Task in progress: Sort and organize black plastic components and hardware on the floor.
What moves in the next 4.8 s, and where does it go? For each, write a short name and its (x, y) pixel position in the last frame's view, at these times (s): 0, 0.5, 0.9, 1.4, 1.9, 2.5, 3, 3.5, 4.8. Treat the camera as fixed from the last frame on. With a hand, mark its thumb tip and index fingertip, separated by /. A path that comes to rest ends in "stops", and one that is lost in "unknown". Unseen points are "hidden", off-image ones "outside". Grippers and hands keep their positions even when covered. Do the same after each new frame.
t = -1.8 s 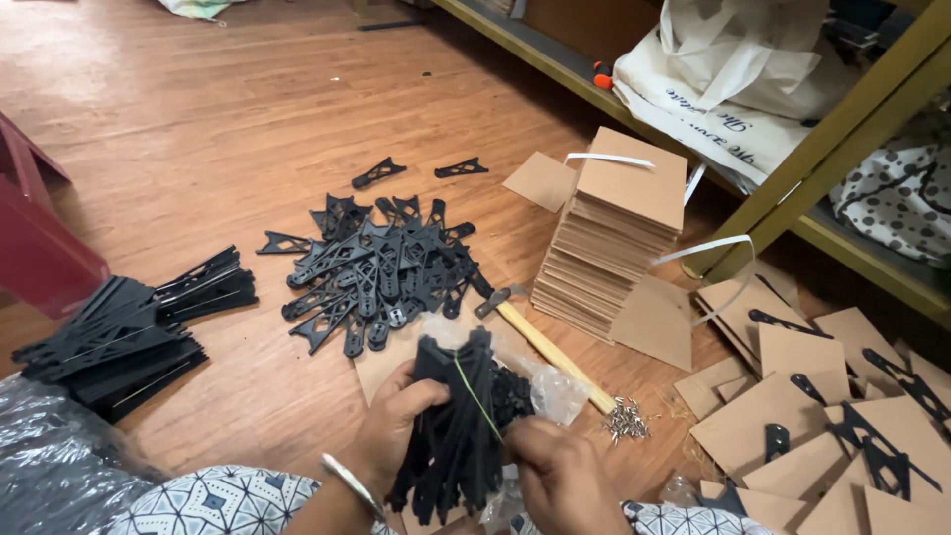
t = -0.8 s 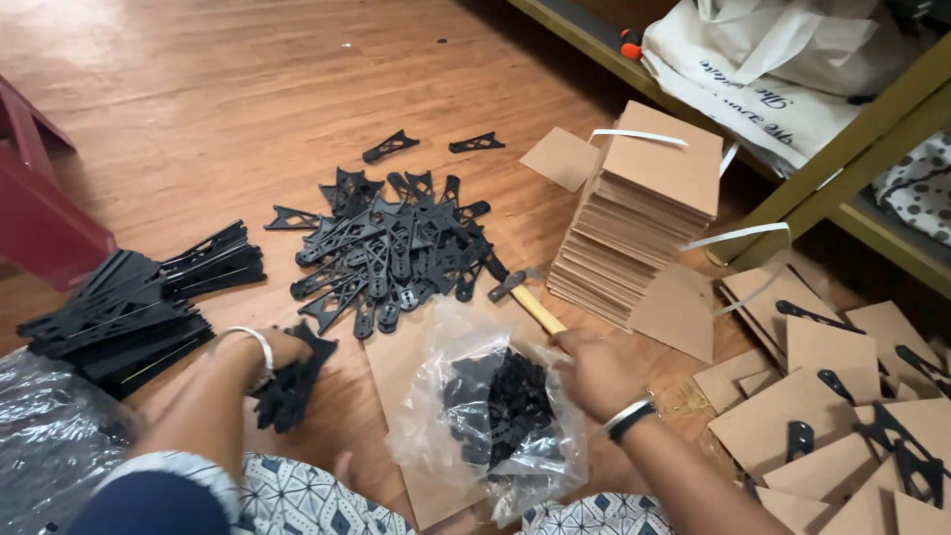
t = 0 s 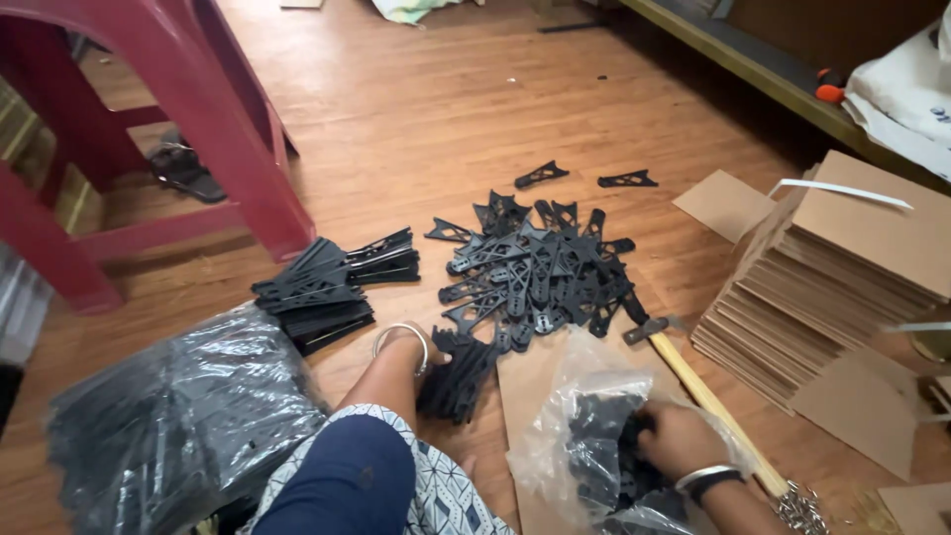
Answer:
black plastic lattice bracket: hidden hidden hidden (572, 341) (622, 431) (613, 451) (620, 466) (612, 486) (586, 476)
small black plastic cap: hidden (744, 458) (716, 447) (622, 407) (663, 419) (671, 413) (677, 408) (668, 452) (633, 420)
left hand: (451, 362)/(425, 363) (441, 351)/(431, 350) (460, 342)/(447, 332) (566, 341)/(539, 317) (641, 393)/(630, 375) (647, 427)/(651, 426) (649, 428)/(663, 436) (647, 454)/(657, 456) (633, 432)/(628, 430)
right hand: (649, 431)/(640, 416) (758, 396)/(728, 400) (703, 388)/(678, 400) (601, 427)/(622, 384) (653, 425)/(660, 434) (746, 455)/(715, 410) (698, 417)/(693, 382) (676, 473)/(673, 445) (642, 428)/(633, 411)

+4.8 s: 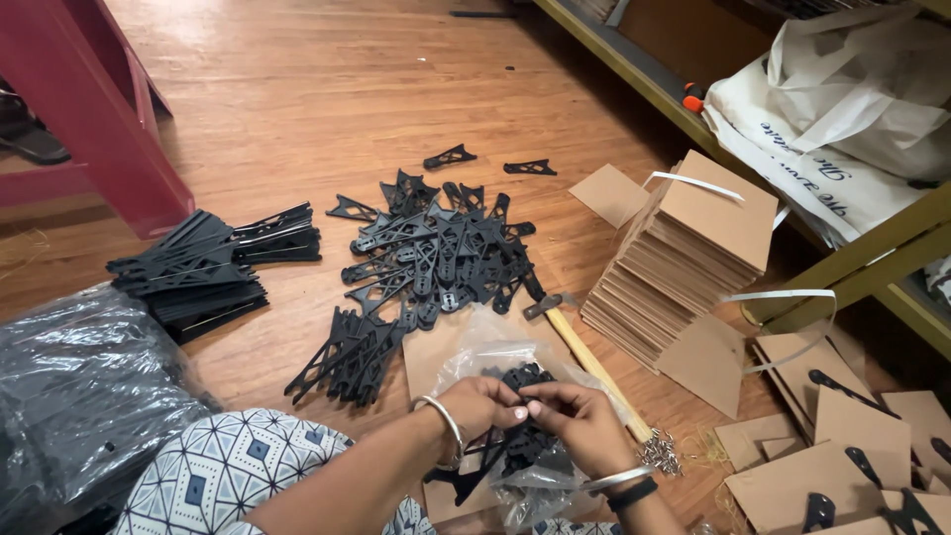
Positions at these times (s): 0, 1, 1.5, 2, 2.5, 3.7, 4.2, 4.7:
black plastic lattice bracket: (481, 461) (509, 396) hidden hidden hidden hidden hidden hidden
small black plastic cap: (525, 401) (530, 346) hidden hidden hidden hidden hidden hidden
black plastic lattice bracket: hidden hidden hidden (356, 276) (529, 322) (507, 430) (512, 420) (533, 394)
small black plastic cap: hidden hidden hidden hidden (605, 397) (552, 379) (537, 362) (540, 353)
left hand: (524, 413)/(520, 411) (511, 353)/(508, 347) (360, 335)/(344, 336) (374, 298)/(360, 306) (515, 334)/(507, 294) (537, 394)/(549, 395) (542, 379)/(538, 382) (543, 365)/(541, 372)
right hand: (532, 408)/(524, 392) (540, 359)/(541, 365) (545, 328)/(546, 327) (527, 405)/(537, 393) (604, 350)/(591, 366) (558, 381)/(550, 366) (552, 374)/(543, 359) (555, 357)/(556, 342)

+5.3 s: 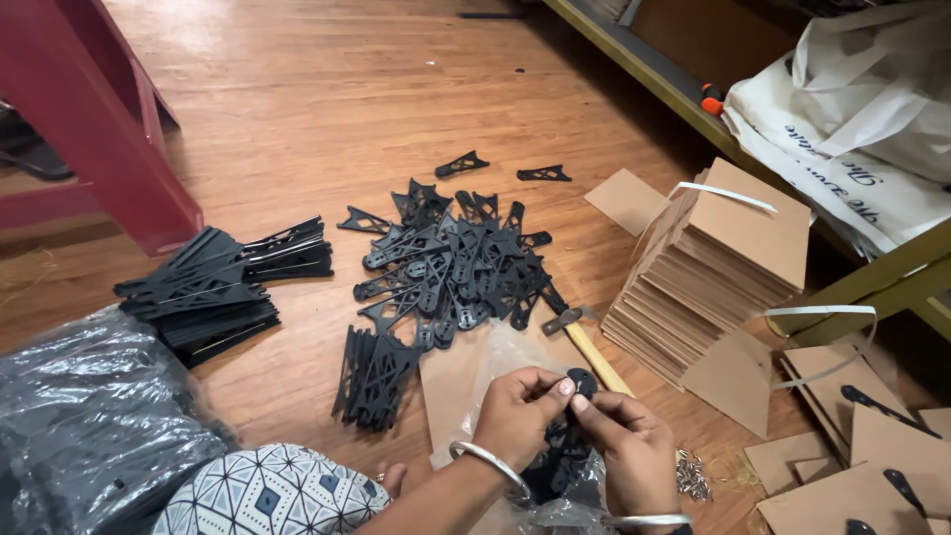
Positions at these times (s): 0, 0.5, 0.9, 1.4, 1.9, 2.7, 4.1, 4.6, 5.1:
black plastic lattice bracket: (560, 438) (548, 457) (544, 450) (536, 321) hidden hidden hidden hidden hidden
small black plastic cap: (581, 382) (560, 406) (555, 393) (553, 257) hidden hidden hidden hidden hidden
black plastic lattice bracket: hidden hidden hidden hidden hidden (473, 281) (559, 411) (543, 416) (541, 429)
small black plastic cap: hidden hidden hidden hidden hidden (637, 386) (601, 370) (589, 375) (587, 383)
left hand: (568, 384)/(571, 393) (574, 419)/(583, 406) (567, 400)/(564, 398) (475, 305)/(443, 305) (413, 345)/(375, 347) (455, 301)/(446, 285) (583, 414)/(584, 364) (577, 399)/(575, 383) (579, 388)/(580, 387)
right hand: (582, 404)/(579, 400) (569, 438)/(566, 431) (571, 421)/(566, 412) (555, 286)/(558, 283) (575, 422)/(570, 415) (651, 388)/(643, 386) (621, 377)/(608, 363) (605, 382)/(596, 368) (604, 386)/(592, 370)

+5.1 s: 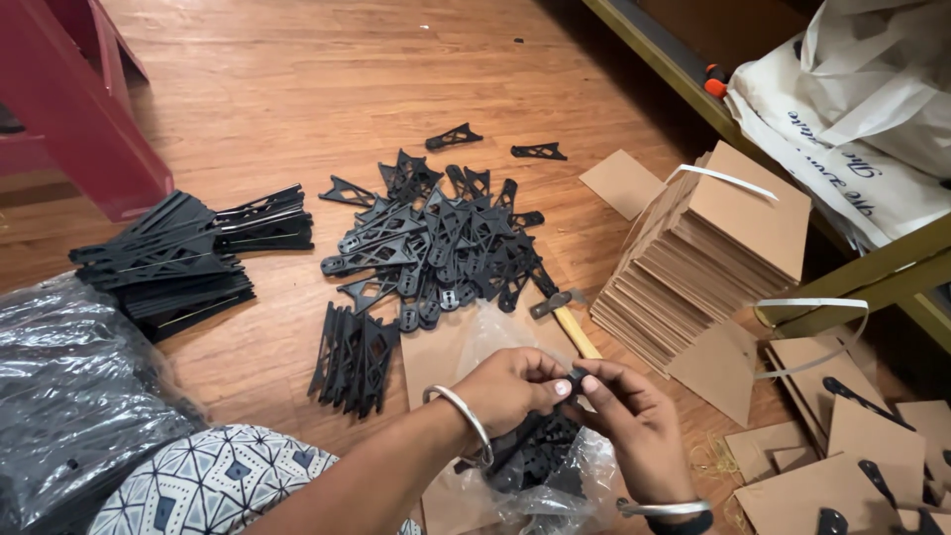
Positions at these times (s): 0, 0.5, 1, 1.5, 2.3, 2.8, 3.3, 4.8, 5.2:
black plastic lattice bracket: (523, 428) (530, 418) (540, 425) (545, 424) (556, 430) (533, 399) (491, 286) hidden hidden
small black plastic cap: (575, 380) (577, 373) (568, 376) (573, 366) (566, 363) (527, 336) hidden hidden hidden
small black plastic cap: hidden hidden hidden hidden hidden hidden hidden (624, 381) (618, 362)
left hand: (567, 387)/(568, 385) (565, 386)/(564, 380) (560, 389)/(553, 383) (562, 382)/(562, 376) (558, 375)/(551, 376) (533, 347)/(507, 332) (419, 278)/(395, 272) (563, 350)/(592, 342) (564, 384)/(585, 402)
right hand: (593, 386)/(581, 367) (587, 384)/(581, 373) (581, 383)/(571, 376) (581, 385)/(571, 375) (569, 385)/(573, 388) (562, 404)/(556, 406) (514, 295)/(516, 308) (639, 374)/(623, 369) (641, 366)/(624, 351)

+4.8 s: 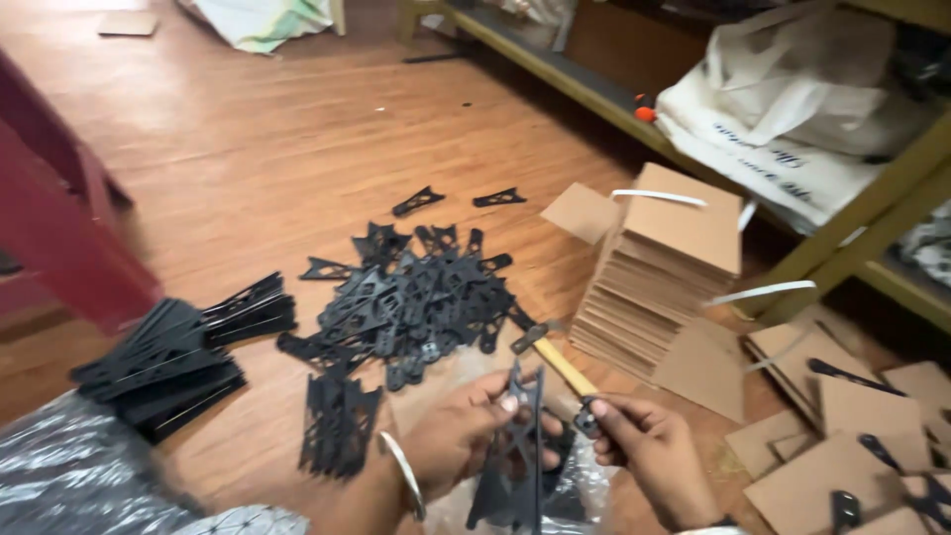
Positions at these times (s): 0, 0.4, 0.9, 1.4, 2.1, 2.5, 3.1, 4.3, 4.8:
black plastic lattice bracket: (513, 453) (535, 467) (521, 494) (513, 504) (516, 501) (523, 502) (528, 492) (509, 504) (526, 500)
small black plastic cap: (588, 418) (576, 401) (547, 420) (538, 425) (533, 438) (534, 448) (524, 437) (544, 439) (542, 439)
left hand: (508, 402)/(538, 388) (531, 431)/(556, 445) (539, 432)/(555, 459) (531, 430)/(535, 439) (530, 448)/(518, 452) (530, 450)/(520, 458) (533, 458)/(521, 453) (541, 458)/(540, 454) (539, 460)/(537, 454)
right hand: (600, 409)/(587, 406) (596, 402)/(581, 389) (558, 420)/(539, 416) (550, 422)/(536, 419) (538, 437)/(543, 436) (540, 444)/(543, 443) (527, 438)/(538, 443) (546, 440)/(547, 436) (547, 440)/(548, 442)

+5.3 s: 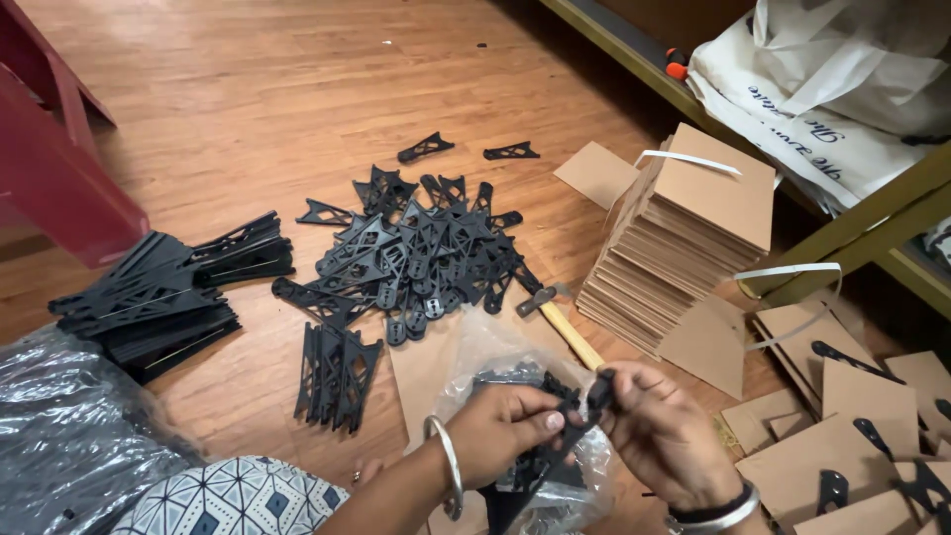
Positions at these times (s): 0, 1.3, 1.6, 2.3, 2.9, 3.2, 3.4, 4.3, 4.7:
black plastic lattice bracket: (544, 458) (509, 478) (511, 480) (543, 489) (575, 477) (578, 461) (556, 462) (524, 473) (530, 474)
small black plastic cap: (600, 388) (563, 411) (566, 410) (591, 424) (587, 435) (595, 416) (604, 414) (566, 411) (570, 403)
left hand: (557, 417)/(570, 426) (553, 420)/(553, 419) (554, 425)/(557, 417) (575, 444)/(572, 442) (585, 445)/(570, 442) (587, 435)/(592, 429) (569, 414)/(579, 418) (550, 437)/(557, 422) (558, 432)/(560, 423)
right hand: (628, 379)/(606, 372) (566, 413)/(559, 404) (575, 409)/(569, 407) (589, 431)/(589, 427) (593, 417)/(602, 426) (607, 401)/(600, 408) (617, 404)/(610, 404) (583, 410)/(569, 399) (577, 415)/(566, 403)

